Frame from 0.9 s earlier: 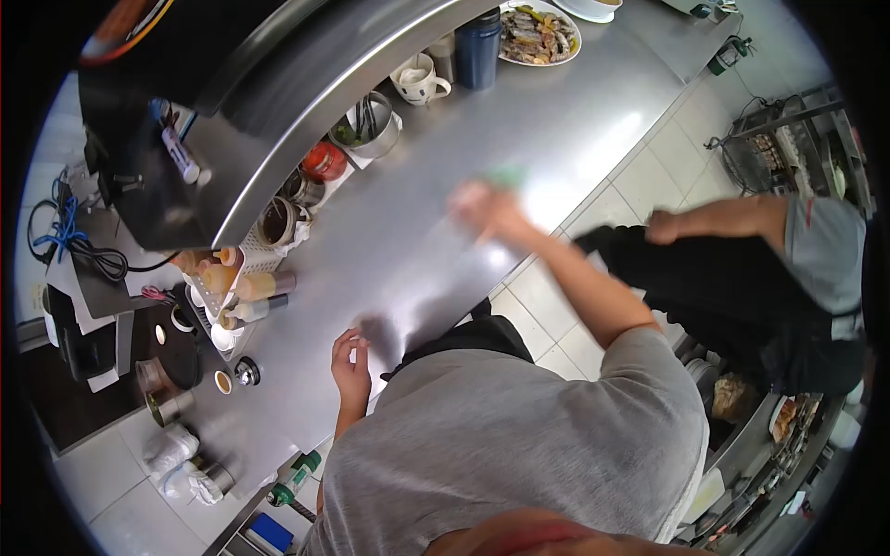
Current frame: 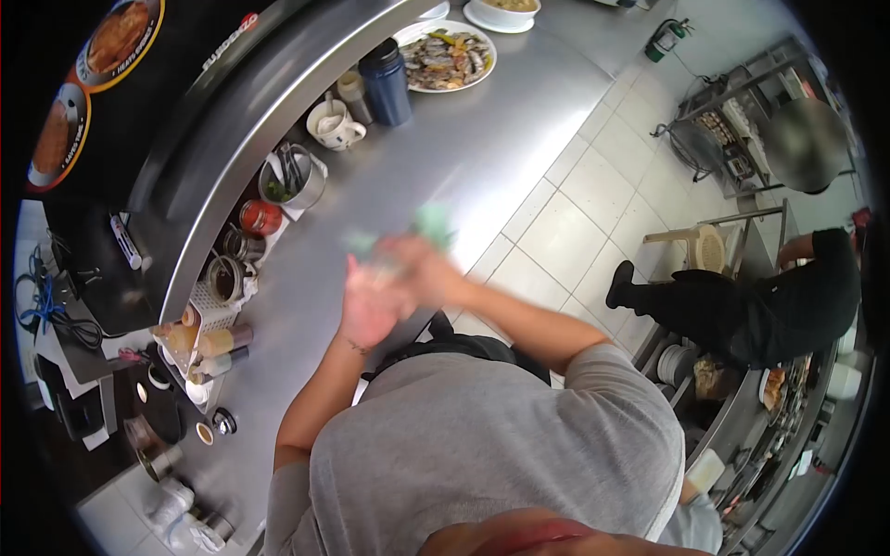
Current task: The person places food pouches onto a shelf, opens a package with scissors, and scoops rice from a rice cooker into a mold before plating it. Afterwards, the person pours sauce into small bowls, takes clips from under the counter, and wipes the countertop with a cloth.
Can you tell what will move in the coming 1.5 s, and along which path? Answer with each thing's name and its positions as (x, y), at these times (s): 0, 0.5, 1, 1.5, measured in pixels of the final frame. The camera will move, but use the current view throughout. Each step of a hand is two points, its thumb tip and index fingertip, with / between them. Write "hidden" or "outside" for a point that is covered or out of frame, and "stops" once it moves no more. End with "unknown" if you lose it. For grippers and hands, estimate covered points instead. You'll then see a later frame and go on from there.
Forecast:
green and white wiping cloth: (412, 236) (405, 266) (457, 250) (558, 97)
left hand: (355, 264)/(395, 260) (326, 288)/(332, 273) (460, 283)/(453, 245) (558, 107)/(546, 84)
right hand: (407, 257)/(404, 227) (380, 291)/(364, 256) (497, 273)/(498, 258) (653, 228)/(649, 222)

